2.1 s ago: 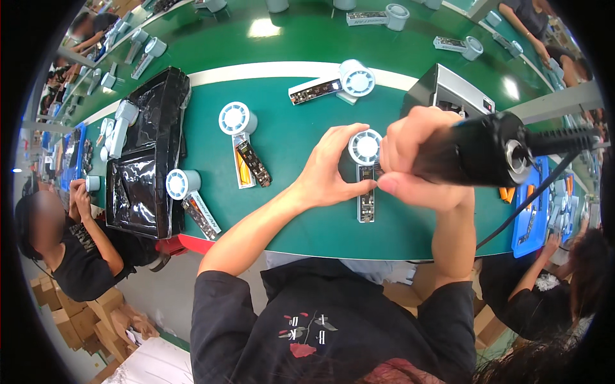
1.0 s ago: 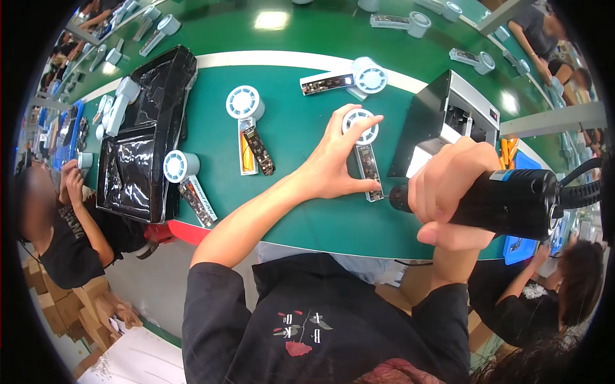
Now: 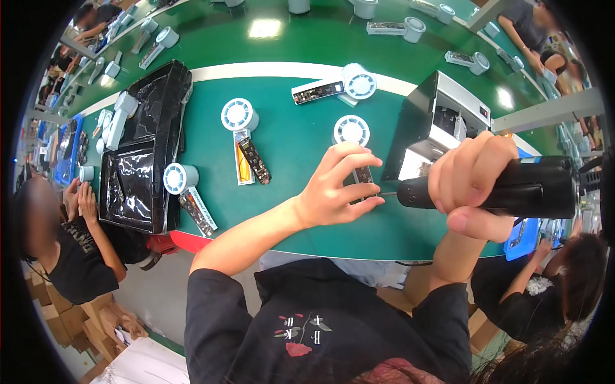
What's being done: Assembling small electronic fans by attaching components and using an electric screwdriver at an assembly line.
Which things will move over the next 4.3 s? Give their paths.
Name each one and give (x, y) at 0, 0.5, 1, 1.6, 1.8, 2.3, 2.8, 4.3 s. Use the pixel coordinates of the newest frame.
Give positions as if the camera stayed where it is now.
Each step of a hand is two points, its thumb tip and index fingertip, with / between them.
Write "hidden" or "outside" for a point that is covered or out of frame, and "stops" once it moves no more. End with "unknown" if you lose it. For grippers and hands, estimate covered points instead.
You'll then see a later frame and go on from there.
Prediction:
black electric screwdriver: (495, 187) (500, 189) (498, 191) (489, 192) (481, 194) (455, 197) (450, 200) (500, 222)
left hand: (375, 200)/(372, 191) (377, 203)/(376, 190) (374, 200)/(379, 192) (374, 200)/(372, 194) (364, 189)/(368, 171) (369, 174)/(365, 119) stops
right hand: (445, 224)/(480, 196) (440, 219)/(477, 196) (448, 227)/(479, 200) (432, 226)/(462, 200) (426, 228)/(453, 203) (395, 232)/(420, 211) (393, 236)/(417, 214) (499, 276)/(518, 242)

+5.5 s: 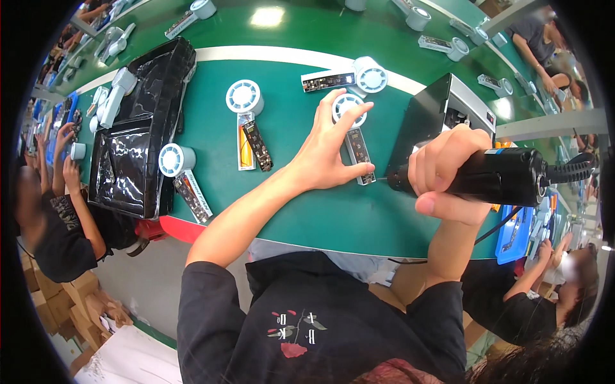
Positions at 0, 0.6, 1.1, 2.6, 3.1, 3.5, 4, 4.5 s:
black electric screwdriver: (473, 177) (469, 178) (470, 185) (520, 200) (520, 189) (489, 180) (467, 153) (459, 169)
light blue handheld fan with open handle: (354, 132) (353, 132) (354, 134) (356, 133) (357, 136) (369, 163) stops
left hand: (367, 167)/(374, 106) (366, 167)/(373, 109) (366, 166)/(372, 112) (366, 165)/(373, 109) (367, 164)/(367, 110) (373, 189)/(387, 132) (377, 189)/(389, 132) (377, 186)/(386, 122)
right hand: (417, 203)/(442, 183) (400, 206)/(434, 188) (409, 225)/(437, 202) (510, 241)/(531, 213) (488, 225)/(509, 203) (445, 171)/(477, 159) (416, 135)/(443, 126) (367, 156)/(393, 149)

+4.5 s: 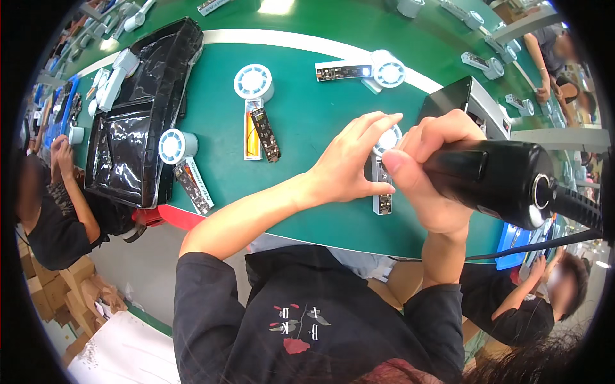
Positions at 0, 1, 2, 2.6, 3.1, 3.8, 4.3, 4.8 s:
black electric screwdriver: (480, 178) (564, 233) (569, 254) (569, 248) (570, 241) (566, 242) hidden hidden
light blue handheld fan with open handle: (384, 161) (456, 94) (470, 26) stops
light blue handheld fan with lit LED: (366, 71) (366, 71) (366, 71) (366, 71) (357, 62) outside outside outside
light blue handheld fan with open handle: (214, 4) (214, 4) outside (383, 149) (385, 154) (385, 154) (394, 158) (375, 152)
left hand: (387, 184)/(402, 120) (376, 83)/(406, 56) (245, 4)/outside (360, 160)/(377, 90) (339, 71)/(358, 44) (344, 4)/outside (408, 158)/(425, 133) (391, 153)/(405, 127)
right hand: (387, 155)/(417, 151) (578, 230)/(583, 228) (572, 229)/(577, 236) (572, 221)/(578, 226) (577, 222)/(581, 226) (575, 236)/(581, 237) unknown

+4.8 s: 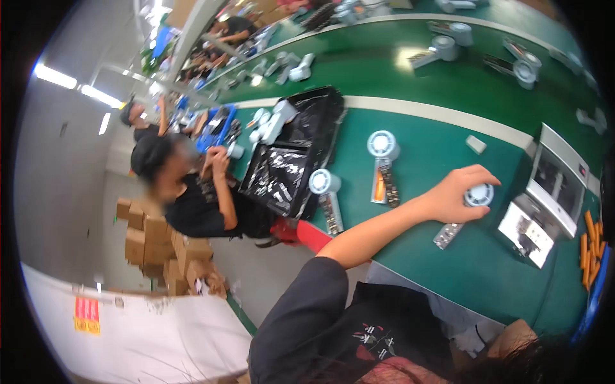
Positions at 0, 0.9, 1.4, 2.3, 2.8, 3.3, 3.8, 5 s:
black electric screwdriver: hidden hidden hidden (561, 163) (556, 170) (555, 176) (560, 177) (601, 222)
light blue handheld fan with open handle: (467, 207) (447, 203) (458, 205) (461, 202) (463, 208) (469, 199) (475, 195) (474, 196)
left hand: (484, 210)/(496, 185) (453, 208)/(467, 158) (456, 210)/(477, 169) (450, 224)/(452, 204) (454, 222)/(454, 216) (469, 213)/(464, 189) (472, 220)/(475, 203) (467, 222)/(465, 179)

